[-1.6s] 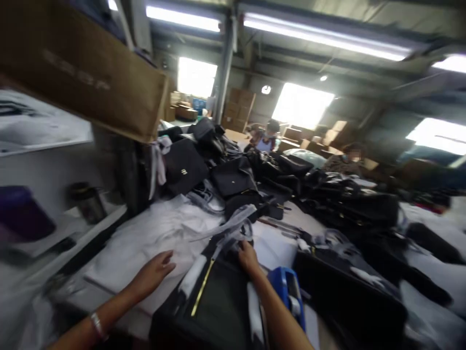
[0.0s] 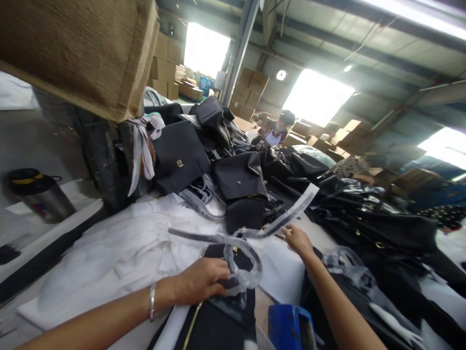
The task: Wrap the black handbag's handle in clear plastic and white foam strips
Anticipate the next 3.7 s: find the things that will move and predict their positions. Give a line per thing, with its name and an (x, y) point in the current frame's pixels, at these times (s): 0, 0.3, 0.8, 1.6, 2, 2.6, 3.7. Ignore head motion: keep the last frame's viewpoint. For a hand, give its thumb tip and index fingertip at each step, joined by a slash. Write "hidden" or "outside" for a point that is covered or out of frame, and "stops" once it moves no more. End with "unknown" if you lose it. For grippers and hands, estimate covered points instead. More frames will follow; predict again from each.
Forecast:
black bag strap in clear plastic sleeve: (215, 239) (214, 238) (301, 240) outside (232, 290) (324, 258) (368, 288)
black bag strap in clear plastic sleeve: (282, 222) (271, 237) (271, 237) (271, 237) (271, 237) hidden hidden
left hand: (226, 292)/(224, 289) (218, 281)/(219, 282) (209, 286)/(214, 275) outside/(153, 349) outside/(155, 344) outside unknown
right hand: (280, 225)/(283, 224) (237, 248)/(239, 243) (316, 206)/(312, 202) outside/(303, 340) outside unknown

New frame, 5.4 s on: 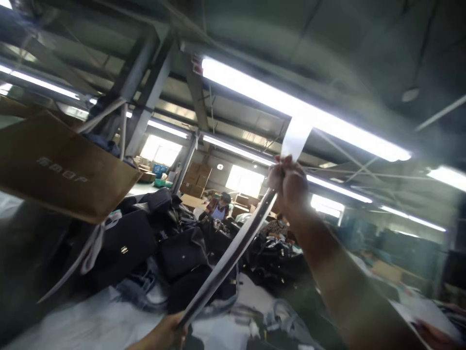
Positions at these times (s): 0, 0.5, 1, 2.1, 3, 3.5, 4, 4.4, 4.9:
black bag strap in clear plastic sleeve: (233, 255) (257, 243) (253, 262) (251, 276) (241, 268) (232, 288) (258, 301) (253, 328) outside
left hand: (197, 327)/(188, 334) (255, 275)/(258, 280) (252, 264)/(247, 282) (260, 289)/(258, 304) (197, 339)/outside unknown
right hand: (288, 153)/(281, 159) (277, 174)/(267, 180) (262, 223)/(253, 227) (261, 261)/(249, 263) (278, 215)/(268, 215) (274, 219)/(265, 218) (259, 264)/(249, 262) (262, 321)/(249, 317) (362, 302)/(342, 263)

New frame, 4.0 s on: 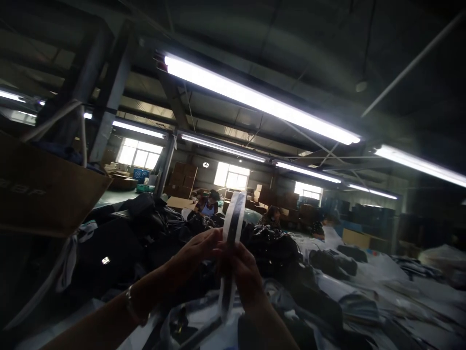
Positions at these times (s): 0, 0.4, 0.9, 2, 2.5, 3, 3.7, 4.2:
black bag strap in clear plastic sleeve: (228, 277) (224, 301) (259, 332) (234, 284) (206, 238) (201, 235) (210, 232) (217, 235)
right hand: (228, 246)/(221, 247) (230, 292)/(222, 293) (300, 258)/(283, 231) (266, 252)/(269, 227) unknown

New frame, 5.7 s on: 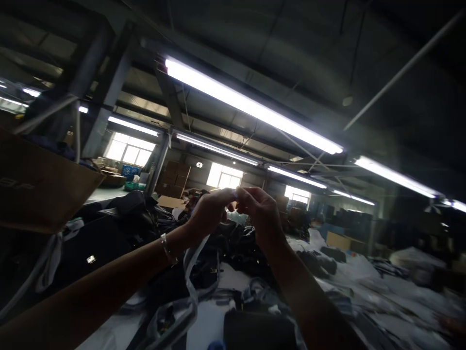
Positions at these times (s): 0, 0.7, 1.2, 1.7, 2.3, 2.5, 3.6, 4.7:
black bag strap in clear plastic sleeve: (193, 258) (224, 265) (209, 284) (203, 295) (206, 303) (226, 286) (222, 277) (215, 287)
left hand: (235, 199)/(240, 202) (234, 216)/(238, 215) (224, 234)/(231, 220) (220, 253)/(230, 229) (229, 256)/(230, 262) (222, 278)/(229, 275) (222, 279)/(234, 262) (213, 290)/(224, 261)
right hand: (240, 188)/(238, 193) (233, 223)/(238, 221) (225, 241)/(230, 230) (226, 247)/(227, 238) (228, 263)/(233, 249) (233, 271)/(229, 261) (224, 283)/(229, 266) (226, 286)/(224, 269)

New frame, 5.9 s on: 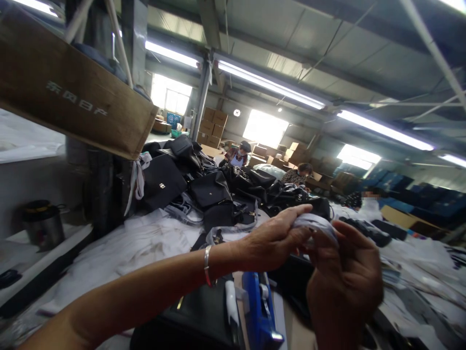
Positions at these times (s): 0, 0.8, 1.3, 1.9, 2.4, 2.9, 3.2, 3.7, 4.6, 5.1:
black bag strap in clear plastic sleeve: (313, 227) (294, 219) (298, 208) (272, 215) (252, 236) (250, 240) (252, 234) (246, 244) (242, 241) (245, 239)
left hand: (312, 230)/(312, 206) (293, 219)/(302, 223) (293, 208)/(302, 199) (273, 217)/(281, 202) (245, 237)/(264, 220) (246, 245)/(260, 228) (250, 232)/(256, 225) (243, 245)/(254, 232) (244, 237)/(250, 237) (243, 232)/(251, 231)
right hand: (319, 234)/(335, 223) (293, 222)/(303, 210) (299, 205)/(313, 201) (277, 213)/(288, 206) (256, 233)/(256, 222) (246, 243)/(255, 228) (258, 237)/(267, 229) unknown

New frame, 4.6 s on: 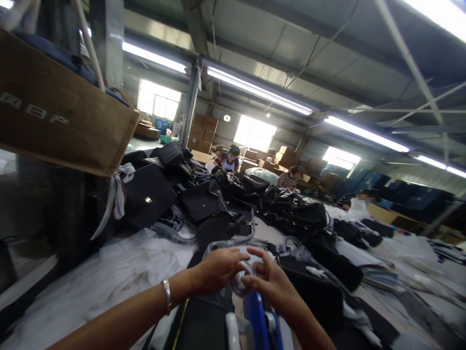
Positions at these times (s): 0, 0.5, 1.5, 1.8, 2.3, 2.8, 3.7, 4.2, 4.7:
black bag strap in clear plastic sleeve: (244, 272) (247, 268) (234, 280) (235, 275) (236, 254) (230, 277) (226, 275) (230, 263) (225, 268)
left hand: (246, 267)/(253, 264) (245, 261)/(252, 256) (233, 243)/(239, 258) (231, 241)/(239, 258) (229, 244)/(238, 256) (237, 267)/(239, 275) (226, 246)/(233, 255) (222, 252)/(234, 255) (222, 256)/(231, 251)
right hand: (243, 277)/(246, 253) (245, 266)/(255, 256) (240, 278)/(253, 269) (241, 272)/(253, 265) (243, 249)/(251, 244) (232, 275)/(234, 247) unknown

